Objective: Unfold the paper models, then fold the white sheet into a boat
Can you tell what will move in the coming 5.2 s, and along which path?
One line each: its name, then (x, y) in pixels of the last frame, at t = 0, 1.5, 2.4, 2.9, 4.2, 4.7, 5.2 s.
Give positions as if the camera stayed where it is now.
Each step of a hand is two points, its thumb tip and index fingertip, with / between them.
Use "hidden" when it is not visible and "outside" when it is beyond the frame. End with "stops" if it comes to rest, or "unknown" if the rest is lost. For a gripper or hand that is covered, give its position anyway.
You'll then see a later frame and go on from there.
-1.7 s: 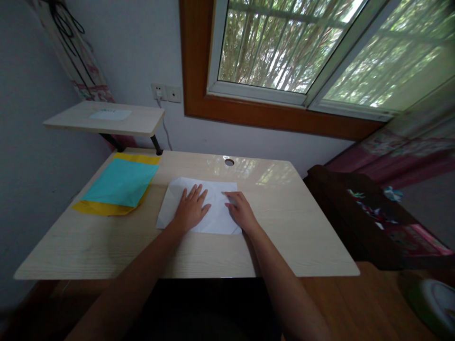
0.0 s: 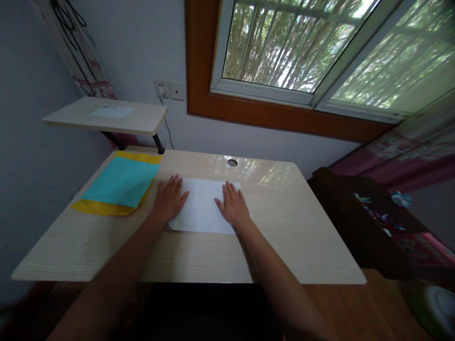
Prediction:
right hand: (217, 200)/(224, 186) (228, 204)/(234, 190) (200, 203)/(205, 188) (218, 205)/(224, 190) (234, 203)/(239, 191) (203, 200)/(203, 188) (213, 198)/(214, 187)

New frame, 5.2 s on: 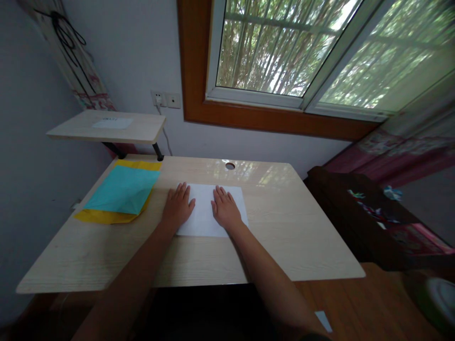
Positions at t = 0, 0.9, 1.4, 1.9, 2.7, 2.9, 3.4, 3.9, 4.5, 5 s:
left hand: (193, 200)/(190, 187) (216, 203)/(216, 191) (199, 202)/(194, 189) unknown
right hand: (213, 202)/(214, 190) (222, 202)/(222, 191) (228, 204)/(233, 192) (206, 204)/(208, 190) (223, 205)/(226, 192) (224, 205)/(227, 192) (226, 205)/(228, 192) (248, 202)/(249, 190) (206, 208)/(207, 195) (230, 203)/(232, 191)

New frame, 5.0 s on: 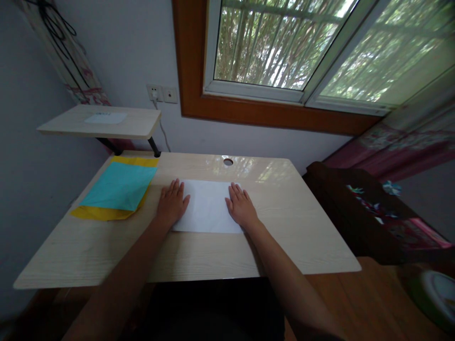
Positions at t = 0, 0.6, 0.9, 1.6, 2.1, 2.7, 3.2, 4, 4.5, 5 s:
left hand: (188, 197)/(183, 184) (166, 191)/(169, 184) (170, 193)/(172, 186) (175, 189)/(177, 181) (173, 187)/(175, 179) (175, 188)/(179, 182) (174, 189)/(177, 180) (175, 185)/(174, 174) (176, 181)/(169, 167) (174, 179)/(167, 165)
right hand: (227, 199)/(229, 187) (240, 194)/(239, 184) (252, 195)/(248, 190) (238, 189)/(241, 181) (241, 188)/(243, 179) (239, 190)/(239, 181) (237, 192)/(237, 183) (231, 193)/(232, 183) (230, 191)/(231, 183) (235, 186)/(239, 176)

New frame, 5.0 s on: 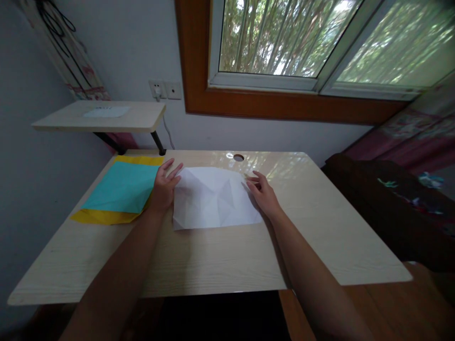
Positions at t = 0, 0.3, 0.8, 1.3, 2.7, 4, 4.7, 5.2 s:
creased white paper sheet: (214, 198) (216, 195) (217, 194) (219, 194) (217, 187) (218, 203) stops
left hand: (181, 177)/(173, 161) (179, 176)/(171, 160) (181, 176)/(172, 162) (180, 174)/(174, 164) (185, 177)/(183, 181) (189, 186)/(189, 174) (211, 199)/(206, 183) (209, 198)/(202, 182)
right hand: (248, 183)/(252, 172) (251, 183)/(255, 172) (251, 186)/(257, 170) (254, 184)/(259, 171) (252, 185)/(253, 183) (224, 205)/(220, 190) (223, 206)/(222, 188) (232, 200)/(235, 183)

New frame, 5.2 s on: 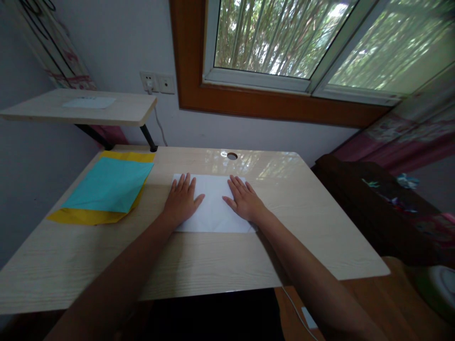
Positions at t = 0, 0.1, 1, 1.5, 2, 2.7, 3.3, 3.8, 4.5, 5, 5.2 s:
creased white paper sheet: (211, 203) (211, 203) (210, 203) (210, 203) (211, 203) (210, 202) (211, 202) (209, 202) (213, 200) (209, 201) (198, 198)
left hand: (202, 196)/(195, 179) (202, 196)/(196, 179) (202, 196)/(195, 179) (196, 193)/(190, 178) (179, 185)/(174, 173) (179, 185)/(174, 173) (178, 185)/(173, 173) (177, 184)/(172, 172) (195, 194)/(201, 185) (205, 204)/(211, 195) (196, 192)/(203, 185)
right hand: (225, 198)/(229, 181) (229, 197)/(232, 181) (212, 200)/(216, 184) (229, 197)/(232, 183) (245, 197)/(246, 184) (208, 206)/(210, 188) (247, 199)/(246, 187) (248, 197)/(250, 185) (246, 188)/(252, 172) (241, 184)/(226, 174) (216, 201)/(203, 189)

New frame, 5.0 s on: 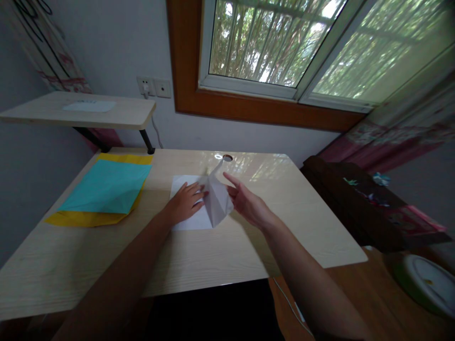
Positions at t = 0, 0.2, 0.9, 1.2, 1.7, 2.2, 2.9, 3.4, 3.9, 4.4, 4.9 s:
creased white paper sheet: (208, 200) (197, 197) (198, 194) (199, 196) (201, 195) (203, 183) (212, 170) (210, 166) (205, 182) (201, 196) (206, 202)
left hand: (203, 203)/(209, 195) (195, 192)/(201, 185) (191, 191)/(196, 181) (194, 198)/(195, 183) (195, 199)/(195, 182) (191, 188)/(183, 168) (193, 184)/(189, 173) (189, 180)/(188, 174) (191, 182)/(192, 178) (189, 181)/(189, 174) (194, 188)/(187, 169)
right hand: (237, 182)/(223, 174) (215, 198)/(202, 188) (209, 215)/(201, 207) (214, 213)/(208, 205) (214, 194)/(218, 178) (211, 191)/(208, 182) (217, 188)/(220, 174) (211, 193)/(220, 171) (209, 207)/(206, 183) (213, 213)/(203, 209) (213, 196)/(210, 183)

